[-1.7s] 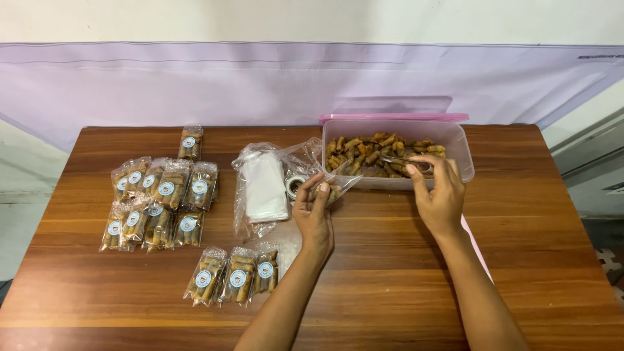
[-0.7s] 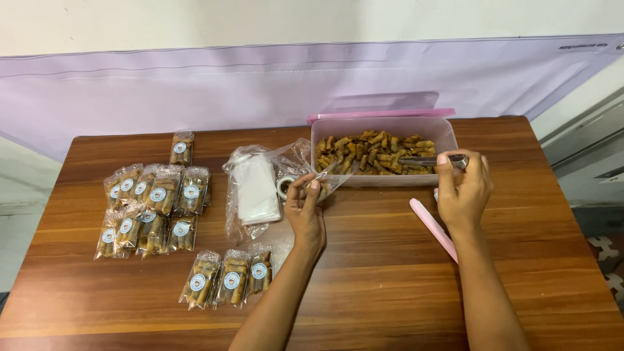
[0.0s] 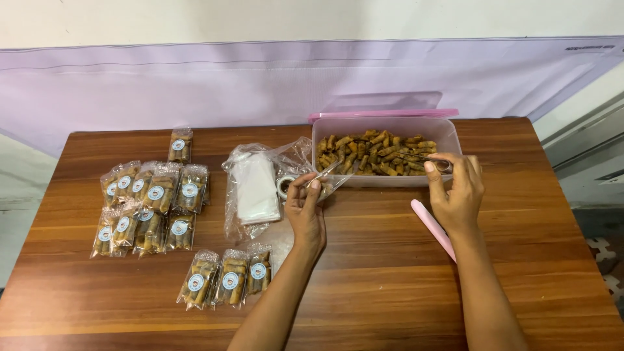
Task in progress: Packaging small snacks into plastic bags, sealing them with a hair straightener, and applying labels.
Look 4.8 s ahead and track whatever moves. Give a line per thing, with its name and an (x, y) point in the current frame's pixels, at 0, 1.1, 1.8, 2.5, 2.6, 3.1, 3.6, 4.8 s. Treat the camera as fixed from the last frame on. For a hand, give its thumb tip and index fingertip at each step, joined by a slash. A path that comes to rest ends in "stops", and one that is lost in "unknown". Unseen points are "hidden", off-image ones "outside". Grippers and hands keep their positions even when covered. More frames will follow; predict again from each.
metal tongs: (429, 163) (411, 164) (420, 160) (430, 161) (422, 168) (412, 179) (416, 181) (410, 185)
small clear snack bag: (328, 183) (331, 188) (331, 188) (348, 188) (347, 187) (341, 184) (341, 185) (344, 190)
left hand: (315, 182)/(312, 174) (318, 184)/(315, 176) (319, 185)/(316, 177) (334, 194)/(330, 179) (334, 195)/(329, 179) (332, 189)/(326, 174) (333, 193)/(325, 178) (338, 190)/(331, 174)
right hand: (428, 163)/(433, 161) (415, 170)/(419, 166) (430, 162)/(435, 157) (455, 160)/(454, 161) (446, 168)/(445, 174) (433, 172)/(431, 175) (435, 174)/(437, 183) (432, 180)/(433, 176)

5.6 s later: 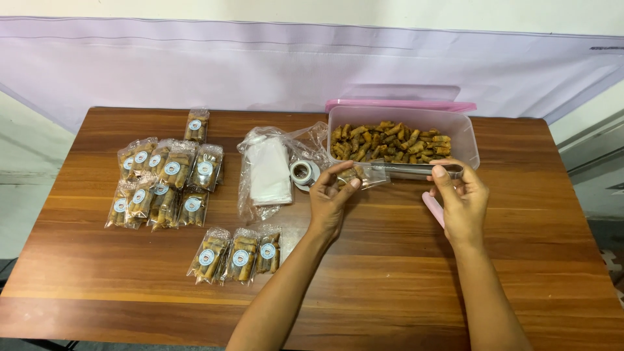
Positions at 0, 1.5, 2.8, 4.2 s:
metal tongs: (411, 169) (408, 172) (450, 144) (447, 162)
right hand: (437, 168)/(436, 162) (434, 166)/(431, 162) (456, 141)/(464, 144) (471, 156)/(468, 157)

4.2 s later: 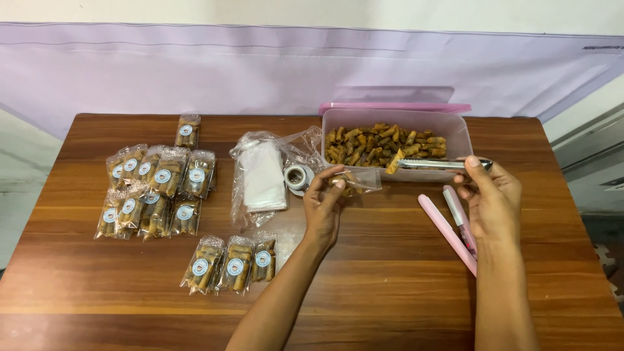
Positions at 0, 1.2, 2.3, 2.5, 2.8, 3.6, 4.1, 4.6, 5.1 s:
metal tongs: (444, 165) (413, 179) (422, 159) stops
small clear snack bag: (356, 181) (358, 186) (359, 183) (358, 184) (362, 186) (366, 204) (366, 209) (368, 216) (370, 214)
left hand: (343, 183)/(340, 169) (352, 184)/(341, 167) (351, 185)/(340, 179) (352, 185)/(340, 180) (359, 189)/(341, 180) (362, 187)/(358, 182) (364, 189)/(362, 186) (369, 193)/(366, 190) (371, 194)/(365, 193)
right hand: (467, 159)/(464, 160) (441, 173)/(438, 170) (423, 171)/(440, 161) (426, 170)/(450, 154) (373, 197)/(381, 179) (378, 194)/(381, 190) (371, 197)/(375, 190) (376, 197)/(378, 194) (376, 195)/(378, 191)

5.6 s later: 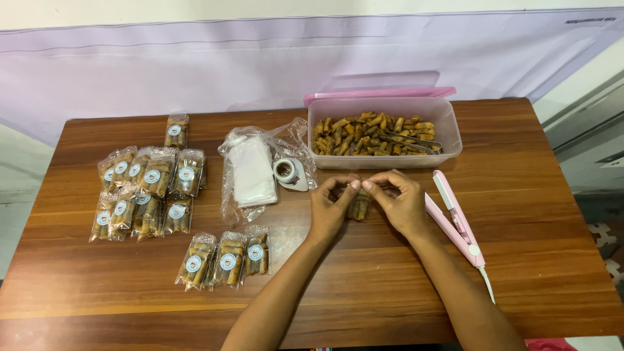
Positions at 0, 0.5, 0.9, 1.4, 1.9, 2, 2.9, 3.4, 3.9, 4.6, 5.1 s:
pink hair straightener: (457, 223) (457, 223) (453, 211) (447, 207) (419, 194) (417, 182) (395, 178) (396, 193) stops
left hand: (364, 181)/(360, 178) (362, 184)/(358, 180) (365, 188)/(363, 184) (367, 188)/(365, 185) (362, 186)/(360, 182) (361, 186)/(359, 182) (353, 181)/(354, 178) (348, 179)/(351, 174) (353, 180)/(355, 176) stops
right hand: (365, 182)/(367, 180) (397, 187)/(408, 171) (425, 223)/(468, 195) (428, 212)/(446, 196) (404, 202)/(407, 188) (393, 200)/(401, 177) (369, 195)/(380, 171) (387, 194)/(394, 188) (384, 197)/(394, 192) stops

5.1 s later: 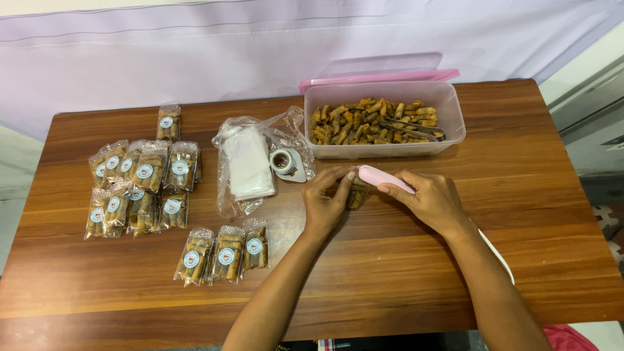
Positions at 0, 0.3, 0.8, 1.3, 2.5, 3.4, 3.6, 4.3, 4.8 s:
small clear snack bag: (357, 190) (355, 189) (351, 180) (365, 179) (341, 173) (345, 182) (346, 182) (347, 182) (347, 173)
pink hair straightener: (397, 185) (403, 173) (396, 183) (399, 183) (384, 187) (386, 186) (387, 185) (385, 185) (405, 186)
left hand: (354, 173)/(355, 169) (349, 170)/(350, 166) (342, 170)/(342, 168) (371, 187)/(374, 189) (348, 171)/(336, 159) (352, 174)/(340, 160) (353, 174)/(341, 162) (352, 172)/(342, 162) (345, 169)/(336, 159)
right hand: (384, 184)/(395, 186) (397, 175)/(396, 176) (371, 192)/(383, 167) (374, 181)/(388, 156) (372, 188)/(373, 180) (379, 182)/(379, 184) (380, 180)/(380, 182) (380, 182)/(379, 184) (388, 179)/(386, 177)

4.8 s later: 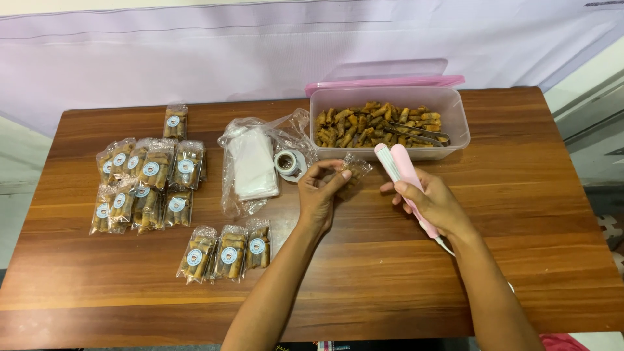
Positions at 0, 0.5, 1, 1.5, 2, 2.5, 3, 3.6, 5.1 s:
small clear snack bag: (352, 175) (355, 179) (358, 190) (360, 194) (363, 196) (362, 189) (365, 188) (376, 192) (334, 210)
pink hair straightener: (409, 190) (396, 193) (390, 189) (391, 191) (398, 190) (441, 191) (463, 205) (458, 205) (465, 225)
roll of round labels: (287, 163) (287, 163) (287, 163) (287, 163) (287, 163) (287, 163) (287, 163) (287, 163) (345, 172)
left hand: (350, 171)/(342, 161) (353, 174)/(345, 161) (365, 184)/(354, 165) (368, 187)/(357, 169) (371, 187)/(363, 172) (368, 181)/(364, 165) (370, 180)/(363, 167) (376, 184)/(368, 172) (345, 192)/(330, 176)
right hand: (393, 183)/(390, 181) (385, 190)/(382, 181) (375, 191)/(377, 180) (375, 194)/(379, 186) (381, 195)/(383, 176) (422, 197)/(442, 168) (442, 210)/(471, 194) (434, 194)/(463, 179) (356, 170)/(363, 160)

